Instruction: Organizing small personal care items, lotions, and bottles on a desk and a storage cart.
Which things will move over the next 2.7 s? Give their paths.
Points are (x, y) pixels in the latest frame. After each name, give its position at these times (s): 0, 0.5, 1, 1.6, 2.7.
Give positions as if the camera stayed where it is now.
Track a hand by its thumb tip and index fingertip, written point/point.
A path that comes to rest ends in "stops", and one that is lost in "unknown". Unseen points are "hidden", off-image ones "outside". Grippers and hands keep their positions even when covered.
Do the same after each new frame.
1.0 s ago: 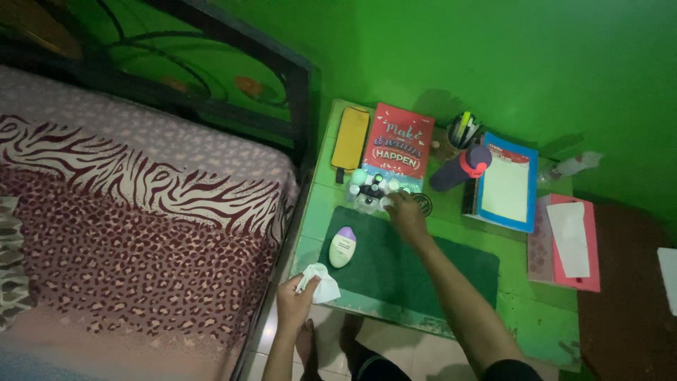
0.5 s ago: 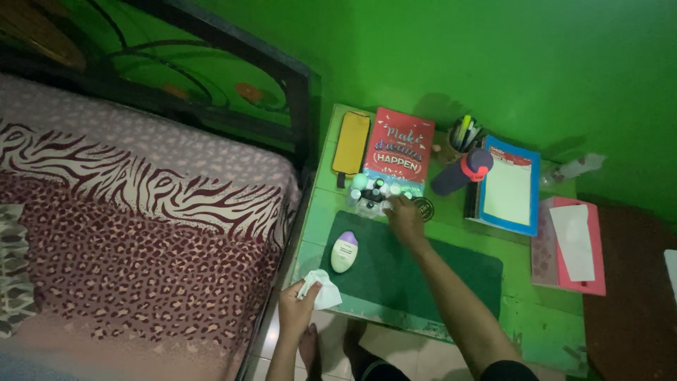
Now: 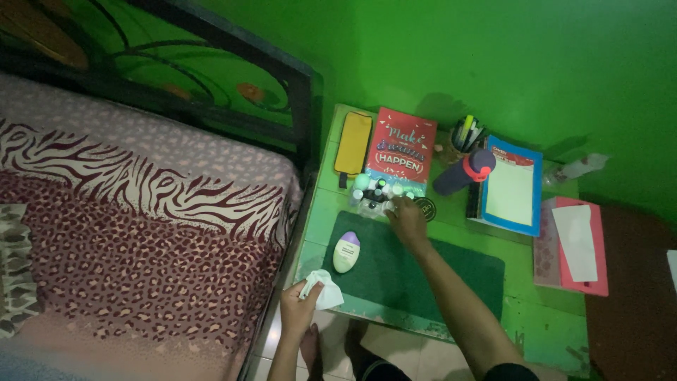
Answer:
white tissue: (324, 289) (326, 287) (343, 280) (368, 277) (423, 304)
left hand: (321, 283)/(323, 282) (322, 281)/(322, 278) (336, 277)/(341, 273) (351, 271)/(349, 264) (360, 263)/(346, 252)
right hand: (385, 212)/(391, 200) (382, 229)/(386, 229) (343, 277)/(342, 262) (381, 271)/(378, 261) (434, 310)/(436, 305)

